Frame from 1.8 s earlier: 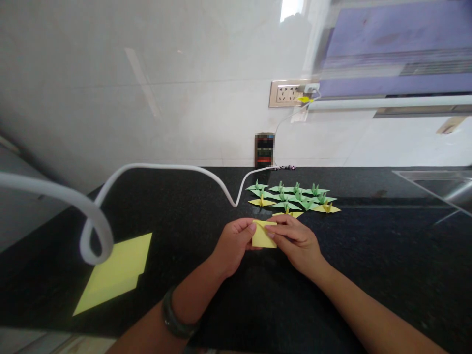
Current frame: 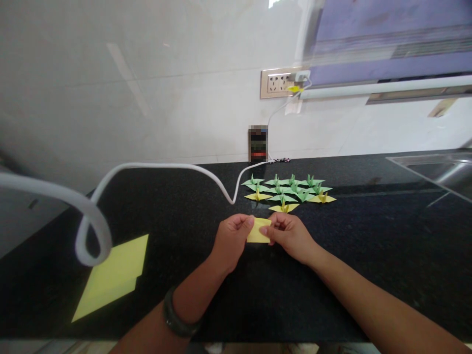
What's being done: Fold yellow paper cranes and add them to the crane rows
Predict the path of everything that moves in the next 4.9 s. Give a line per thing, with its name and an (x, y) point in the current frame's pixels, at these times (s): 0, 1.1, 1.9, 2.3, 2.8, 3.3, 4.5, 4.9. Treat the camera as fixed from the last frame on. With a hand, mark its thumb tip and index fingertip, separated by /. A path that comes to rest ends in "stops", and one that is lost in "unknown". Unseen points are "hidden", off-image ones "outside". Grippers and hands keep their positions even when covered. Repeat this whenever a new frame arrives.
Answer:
left hand: (256, 220)/(258, 225) (254, 222)/(253, 226) (252, 218)/(261, 224) (252, 219)/(261, 225) (254, 219)/(260, 224) (257, 224)/(267, 221) (264, 229)/(267, 224) (262, 229)/(265, 224)
right hand: (262, 229)/(269, 232) (264, 228)/(267, 234) (271, 225)/(270, 217) (267, 231)/(269, 223) (269, 234)/(260, 230) (269, 224)/(267, 228) stops

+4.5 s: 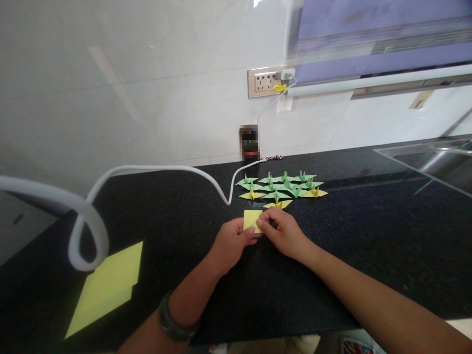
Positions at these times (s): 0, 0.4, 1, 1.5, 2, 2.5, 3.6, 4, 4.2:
left hand: (258, 227)/(262, 221) (256, 227)/(260, 222) (257, 231)/(257, 218) (255, 225)/(256, 234) (255, 228)/(257, 235) (253, 226)/(254, 232) (245, 214)/(255, 224) (245, 216)/(252, 218) (245, 217)/(253, 217)
right hand: (262, 222)/(263, 227) (260, 223)/(262, 224) (258, 229)/(265, 235) (260, 226)/(266, 233) (257, 232)/(259, 234) (260, 230)/(263, 235) (266, 227)/(256, 223) (262, 230)/(254, 226) (262, 224)/(256, 221)

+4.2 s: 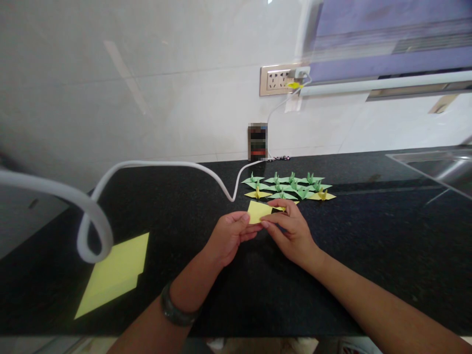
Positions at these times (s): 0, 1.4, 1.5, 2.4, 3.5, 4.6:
small folded yellow origami paper: (259, 212) (261, 215) (262, 216) (261, 221) (260, 222) (255, 223)
left hand: (251, 215)/(259, 216) (260, 222)/(262, 221) (260, 222)/(261, 222) (261, 225)/(257, 227) (257, 222)/(255, 230) (251, 213)/(259, 213)
right hand: (268, 223)/(262, 220) (267, 220)/(268, 209) (265, 222)/(269, 200) (260, 228)/(256, 230) (256, 232)/(254, 236) (264, 221)/(264, 219)

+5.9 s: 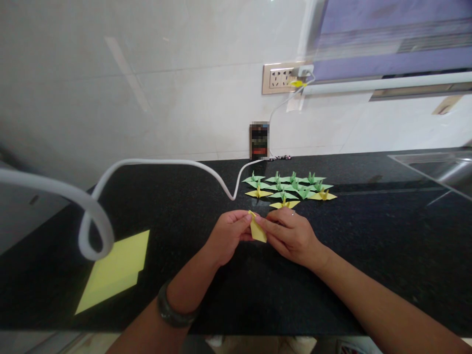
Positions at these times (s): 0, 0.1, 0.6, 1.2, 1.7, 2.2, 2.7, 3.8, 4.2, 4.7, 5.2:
right hand: (270, 232)/(255, 218) (270, 233)/(254, 220) (268, 235)/(253, 223) (264, 223)/(262, 225) (262, 228)/(258, 228) (265, 232)/(257, 226) (266, 227)/(262, 226) (269, 232)/(256, 226) (260, 227)/(262, 231) (262, 225)/(262, 234) (263, 224)/(262, 233)

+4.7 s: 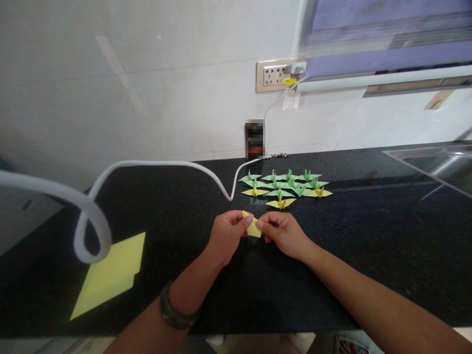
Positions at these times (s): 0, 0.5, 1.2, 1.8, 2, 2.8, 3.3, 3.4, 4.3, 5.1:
small folded yellow origami paper: (253, 226) (253, 226) (251, 228) (255, 229) (256, 229) (260, 221) (258, 218) (259, 225) (261, 232) (259, 227)
left hand: (253, 218)/(255, 218) (255, 219)/(255, 219) (245, 210)/(252, 223) (254, 219)/(254, 223) (255, 220)/(255, 224) (262, 229)/(258, 235) (261, 223)/(264, 222) (258, 222)/(259, 217) (259, 225)/(255, 222) (256, 223)/(257, 221)
right hand: (258, 223)/(258, 232) (259, 221)/(258, 231) (256, 225)/(257, 233) (252, 229)/(260, 237) (254, 228)/(262, 238) (265, 212)/(266, 216) (264, 217)/(263, 221) (263, 219)/(262, 223) (264, 224)/(263, 224) (261, 222)/(260, 225)

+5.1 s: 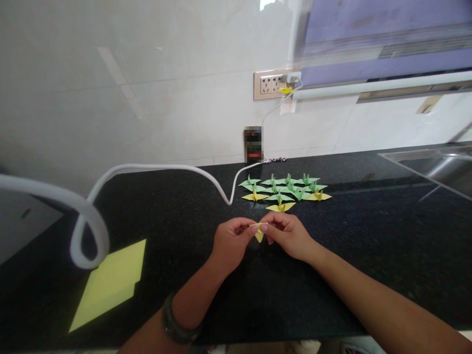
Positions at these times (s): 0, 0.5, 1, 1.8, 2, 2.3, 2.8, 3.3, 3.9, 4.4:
right hand: (262, 227)/(260, 230) (263, 226)/(263, 234) (261, 233)/(262, 237) (262, 229)/(263, 237) (265, 221)/(266, 230) (261, 236)/(261, 210) (264, 232)/(263, 232) (261, 225)/(262, 231) (261, 227)/(260, 226) (264, 226)/(263, 227)

